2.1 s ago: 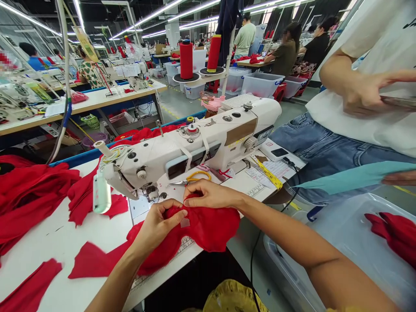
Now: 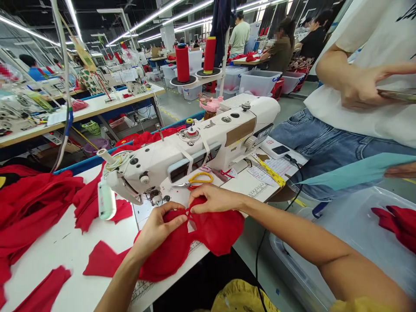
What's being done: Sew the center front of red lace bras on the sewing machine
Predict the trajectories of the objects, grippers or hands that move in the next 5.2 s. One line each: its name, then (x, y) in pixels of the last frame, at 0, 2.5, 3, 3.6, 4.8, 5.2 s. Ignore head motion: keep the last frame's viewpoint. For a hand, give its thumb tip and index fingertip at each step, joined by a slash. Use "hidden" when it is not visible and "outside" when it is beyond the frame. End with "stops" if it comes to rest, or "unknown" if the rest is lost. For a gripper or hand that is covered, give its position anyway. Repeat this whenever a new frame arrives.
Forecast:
red lace bra: (188, 229) (141, 252) (144, 241) (152, 237) (152, 234) (151, 232)
left hand: (187, 214)/(186, 213) (106, 262)/(109, 240) (148, 259)/(150, 239) (146, 245)/(150, 227) (148, 243)/(148, 224) (147, 243)/(147, 224)
right hand: (193, 211)/(189, 212) (179, 207)/(174, 198) (168, 228)/(156, 231) (163, 239)/(154, 227) (160, 240)/(151, 218) (160, 239)/(153, 220)

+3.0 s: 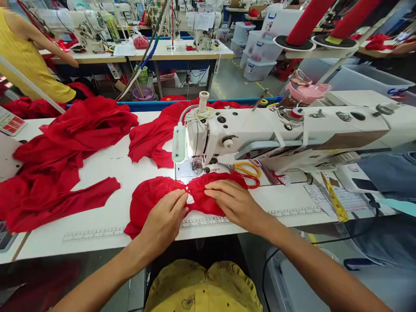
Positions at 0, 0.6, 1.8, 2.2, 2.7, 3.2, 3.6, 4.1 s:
red lace bra: (187, 196) (189, 196) (190, 193) (189, 191) (190, 193) (189, 193) (190, 196) (181, 224)
left hand: (185, 211)/(190, 196) (182, 199)/(188, 186) (184, 197)/(187, 183) (184, 197)/(187, 183) (184, 197)/(188, 185) (183, 195)/(187, 185) (180, 181)/(184, 183) (184, 191)/(176, 193)
right hand: (214, 196)/(201, 193) (200, 202)/(193, 188) (196, 201)/(192, 179) (196, 200)/(193, 182) (196, 201)/(193, 182) (204, 184)/(200, 177) (205, 200)/(201, 200) (194, 191)/(184, 189)

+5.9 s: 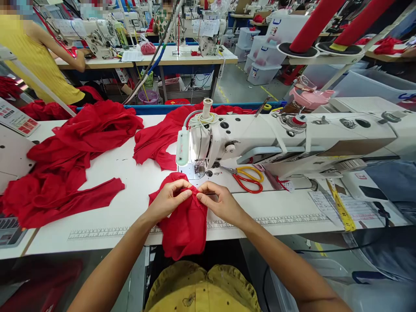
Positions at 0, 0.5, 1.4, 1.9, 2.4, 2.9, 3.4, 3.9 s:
red lace bra: (183, 218) (184, 217) (184, 218) (184, 218) (184, 218) (185, 219) (181, 216) (193, 229)
left hand: (194, 190)/(194, 193) (194, 197)/(193, 194) (193, 196)/(192, 194) (193, 195)/(192, 195) (193, 195)/(192, 194) (193, 195)/(192, 194) (187, 188)/(187, 190) (171, 223)/(159, 221)
right hand: (198, 194)/(198, 196) (197, 194)/(200, 197) (197, 195)/(199, 198) (196, 195)/(198, 198) (197, 195)/(198, 198) (197, 196)/(198, 199) (189, 222)/(188, 219) (224, 222)/(228, 228)

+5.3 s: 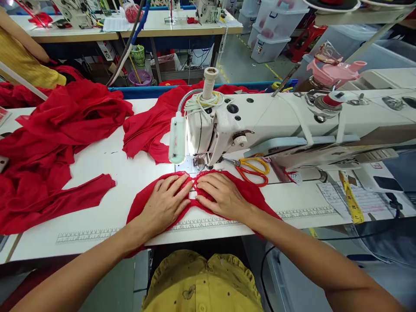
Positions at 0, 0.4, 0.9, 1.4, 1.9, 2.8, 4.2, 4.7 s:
red lace bra: (194, 192) (194, 188) (193, 187) (193, 187) (194, 190) (201, 197) (267, 243) (279, 244)
left hand: (188, 199)/(193, 182) (187, 199)/(194, 185) (187, 198)/(193, 184) (188, 197)/(190, 182) (188, 199)/(189, 181) (188, 179)/(184, 181) (250, 205)/(236, 201) (262, 206)/(247, 201)
right hand: (199, 195)/(197, 188) (198, 194)/(197, 186) (199, 192)/(196, 183) (199, 192)/(193, 183) (198, 194)/(192, 185) (211, 179)/(209, 177) (257, 210)/(247, 203) (270, 210)/(258, 203)

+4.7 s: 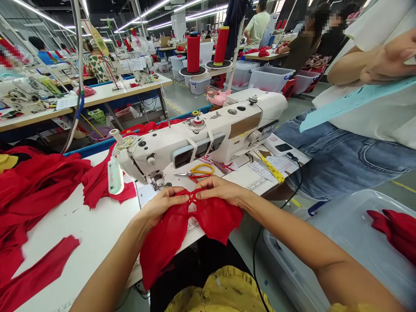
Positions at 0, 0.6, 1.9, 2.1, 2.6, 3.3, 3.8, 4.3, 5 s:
red lace bra: (192, 215) (235, 205) (86, 225) (86, 225) hidden hidden hidden hidden hidden
red crisscross trim on white backing: hidden hidden hidden (209, 188) (290, 168) (305, 165) (301, 165) (299, 165) (295, 166)
left hand: (192, 197)/(189, 199) (220, 184)/(222, 179) (149, 226)/(143, 222) (195, 190)/(211, 207) (299, 168)/(284, 175) (315, 156)/(295, 164) (313, 158)/(295, 164) (303, 159)/(291, 160) (298, 160)/(286, 163)
right hand: (196, 197)/(196, 197) (240, 195)/(232, 188) (192, 172)/(192, 171) (216, 195)/(205, 190) (295, 162)/(287, 170) (314, 155)/(306, 161) (306, 158)/(300, 163) (306, 158)/(300, 163) (302, 160)/(296, 164)

